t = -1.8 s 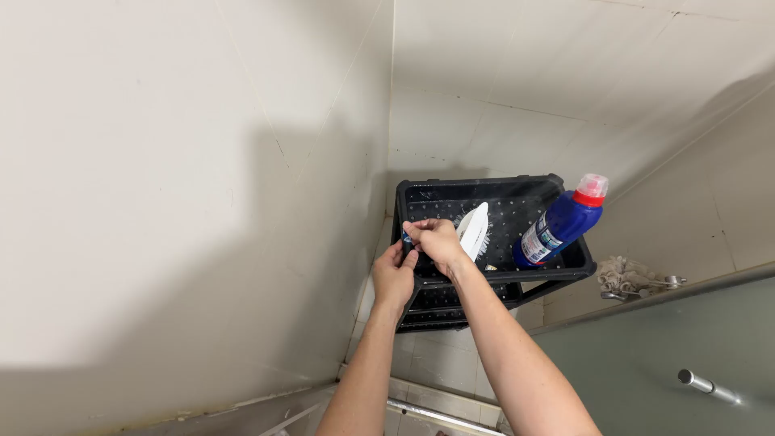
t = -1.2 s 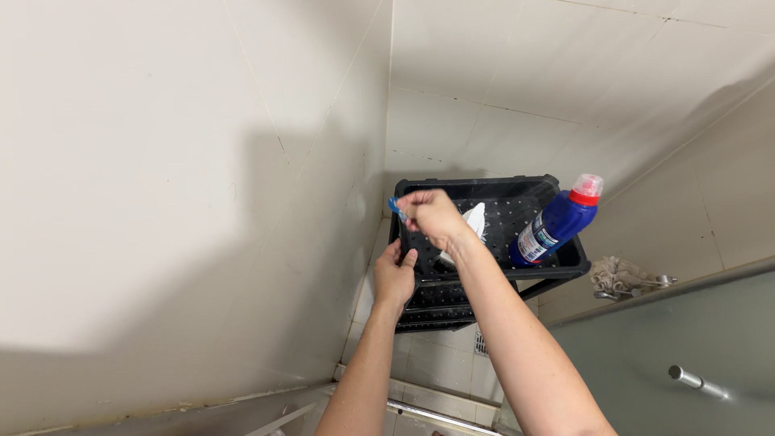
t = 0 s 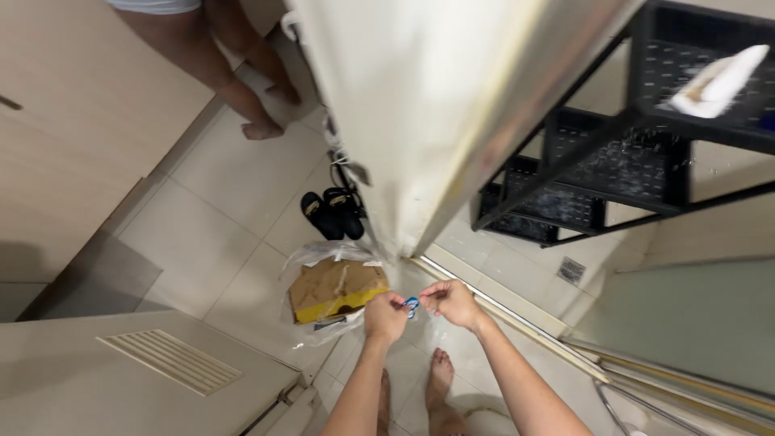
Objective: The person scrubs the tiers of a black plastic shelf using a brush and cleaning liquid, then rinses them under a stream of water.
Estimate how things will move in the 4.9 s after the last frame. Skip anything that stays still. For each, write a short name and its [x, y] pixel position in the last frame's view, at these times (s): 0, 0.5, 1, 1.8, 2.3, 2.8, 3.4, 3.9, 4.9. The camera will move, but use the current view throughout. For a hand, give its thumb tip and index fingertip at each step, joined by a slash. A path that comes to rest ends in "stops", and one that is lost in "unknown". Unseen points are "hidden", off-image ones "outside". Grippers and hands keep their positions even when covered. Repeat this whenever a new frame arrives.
black plastic tiered shelf: [630, 151] [630, 151] [630, 151] [657, 117] [659, 129] [664, 149] [672, 146] [696, 141] [696, 141]
blue cleaner bottle: [768, 120] [768, 120] [768, 120] [768, 120] [768, 120] [768, 120] outside outside [702, 82]
small blue wrapper: [412, 306] [291, 304] [291, 304] hidden hidden hidden hidden hidden hidden
left hand: [409, 306]/[403, 304] [360, 326]/[352, 324] [396, 304]/[396, 302] [646, 140]/[657, 101] [597, 126]/[625, 113] [593, 136]/[613, 128] [639, 140]/[635, 109] outside [763, 102]/outside
right hand: [423, 302]/[422, 299] [383, 326]/[381, 320] [392, 302]/[389, 297] [716, 149]/[756, 114] [710, 168]/[721, 154] [723, 182]/[742, 173] outside outside outside

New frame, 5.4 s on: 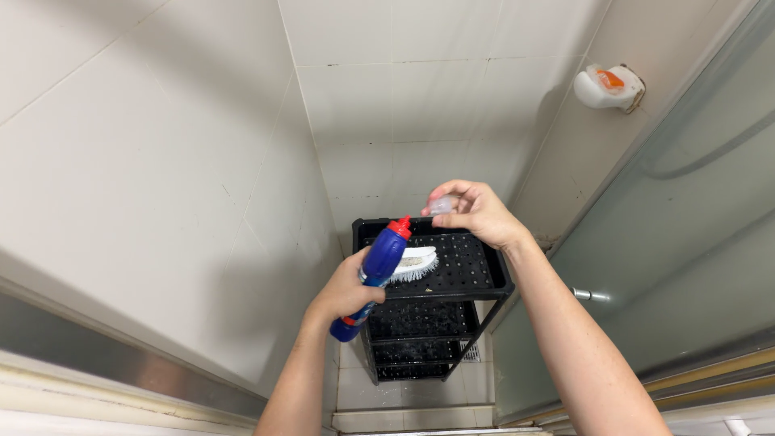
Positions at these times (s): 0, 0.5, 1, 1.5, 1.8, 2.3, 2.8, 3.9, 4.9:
white scrub brush: [412, 263] [403, 270] [491, 232] [494, 237] [491, 239] [494, 242] [448, 249] [442, 256] [442, 256]
blue cleaner bottle: [371, 279] [334, 298] [388, 268] [386, 278] [364, 272] [393, 270] [334, 309] [412, 352] [443, 365]
clear bottle cap: [442, 205] hidden hidden hidden hidden hidden hidden hidden [480, 348]
left hand: [382, 297]/[387, 254] [352, 296]/[348, 289] [400, 269]/[393, 267] [394, 283]/[388, 282] [371, 276]/[362, 279] [407, 278]/[405, 254] [353, 310]/[352, 295] [423, 352]/[420, 348] [435, 385]/[441, 347]
right hand: [440, 219]/[434, 204] [414, 276]/[423, 262] [500, 238]/[515, 243] [502, 241]/[523, 249] [501, 244]/[521, 252] [505, 245]/[525, 251] [460, 252]/[481, 255] [461, 269]/[462, 280] [472, 354]/[467, 337]

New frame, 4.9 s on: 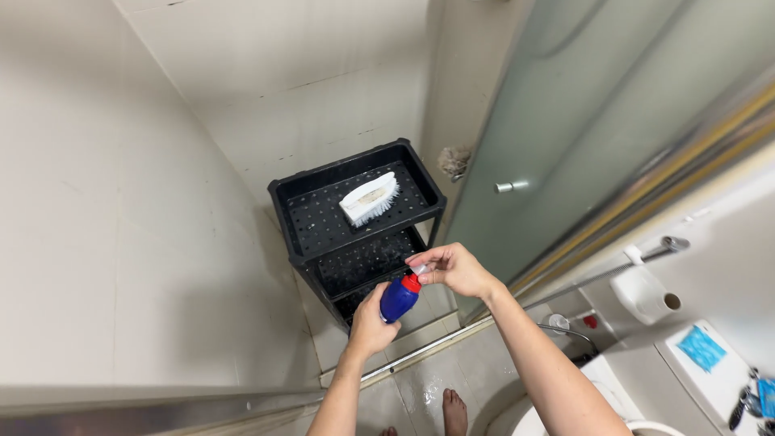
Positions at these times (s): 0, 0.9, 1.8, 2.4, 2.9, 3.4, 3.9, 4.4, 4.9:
blue cleaner bottle: [395, 300] [593, 366] outside outside outside outside outside outside outside
clear bottle cap: [419, 268] [705, 389] outside outside outside outside outside outside outside
left hand: [396, 323]/[392, 287] [578, 391]/[604, 354] outside outside outside outside outside outside outside
right hand: [420, 281]/[411, 268] [673, 384]/[668, 363] outside outside outside outside outside outside outside

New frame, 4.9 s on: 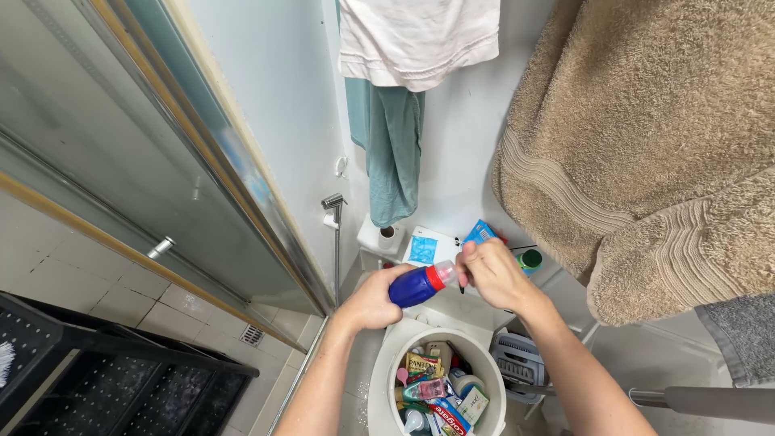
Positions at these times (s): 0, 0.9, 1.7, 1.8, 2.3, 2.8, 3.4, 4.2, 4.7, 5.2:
black plastic tiered shelf: [115, 373] [115, 373] [115, 373] [115, 373] [45, 420] [22, 407] [16, 406] [9, 407] outside outside
white scrub brush: [5, 360] [5, 360] [5, 360] [5, 360] [5, 360] outside outside outside outside outside
blue cleaner bottle: [408, 289] [467, 255] [435, 237] [435, 237] hidden hidden hidden hidden hidden hidden
clear bottle cap: [446, 270] [480, 234] [447, 214] [447, 214] hidden hidden hidden hidden hidden hidden
left hand: [395, 310]/[421, 277] [463, 304]/[453, 274] [327, 314]/[334, 301] [255, 346]/[267, 329] [8, 388]/outside outside outside [4, 345]/[12, 345] outside outside
right hand: [458, 248]/[460, 271] [462, 247]/[481, 231] [324, 295]/[328, 299] [249, 323]/[255, 322] [85, 332]/[102, 300] [80, 315]/[77, 292] [62, 309]/[64, 292] [60, 315]/[68, 298] [57, 321]/[66, 302] outside

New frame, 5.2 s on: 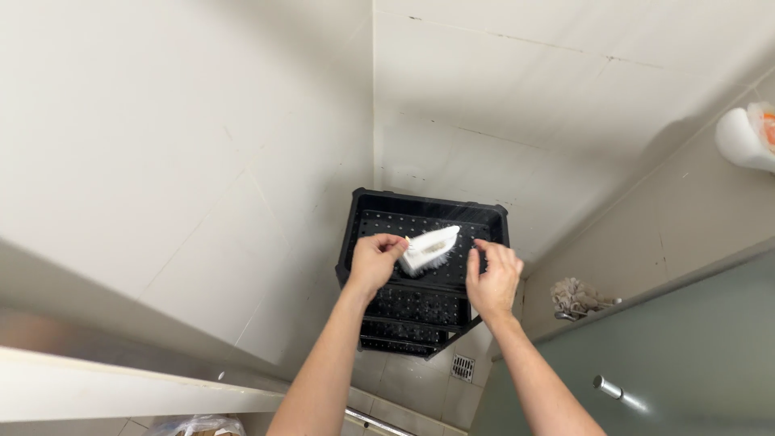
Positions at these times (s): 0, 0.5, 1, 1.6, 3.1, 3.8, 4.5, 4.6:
black plastic tiered shelf: [424, 266] [424, 266] [424, 266] [424, 266] [434, 259] [441, 251] stops
white scrub brush: [429, 249] [429, 249] [429, 249] [429, 249] [475, 245] [436, 209] [457, 209] [493, 221]
small pale scrap: [407, 240] [320, 366] hidden hidden hidden hidden hidden hidden
left hand: [406, 241]/[405, 243] [317, 370]/[320, 371] outside outside [479, 243]/[470, 238] [446, 216]/[442, 211] [461, 207]/[455, 210] [497, 222]/[493, 223]
right hand: [473, 251]/[477, 242] [316, 370]/[317, 372] outside outside [507, 272]/[525, 246] [511, 273]/[530, 245] stops

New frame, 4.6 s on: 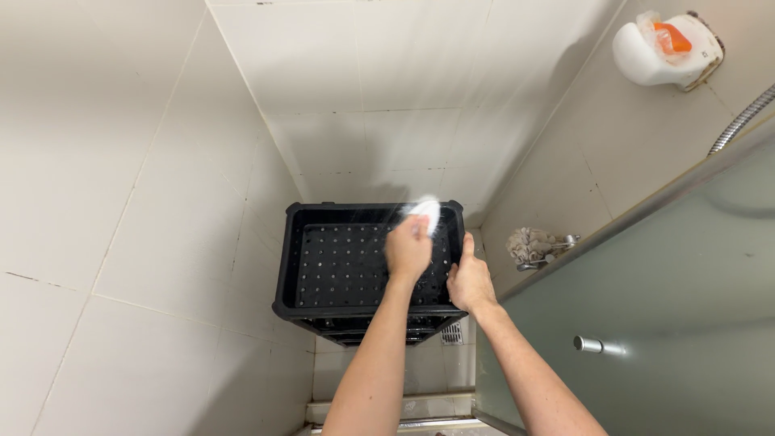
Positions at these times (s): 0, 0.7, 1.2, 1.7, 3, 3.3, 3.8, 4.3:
white scrub brush: [420, 219] [423, 258] [420, 270] [365, 264] [371, 274] [436, 267] [455, 248] [417, 220]
left hand: [426, 219]/[423, 218] [430, 236]/[427, 246] [437, 258]/[425, 261] [373, 245]/[362, 246] [382, 262]/[374, 268] [444, 251]/[432, 259] [460, 228]/[450, 240] [428, 220]/[421, 228]
right hand: [454, 269]/[471, 234] [465, 248]/[458, 235] [463, 247]/[457, 235] [462, 248]/[463, 239] [465, 248]/[463, 241] [473, 256]/[461, 247] [501, 251]/[454, 257] [464, 249]/[462, 251]

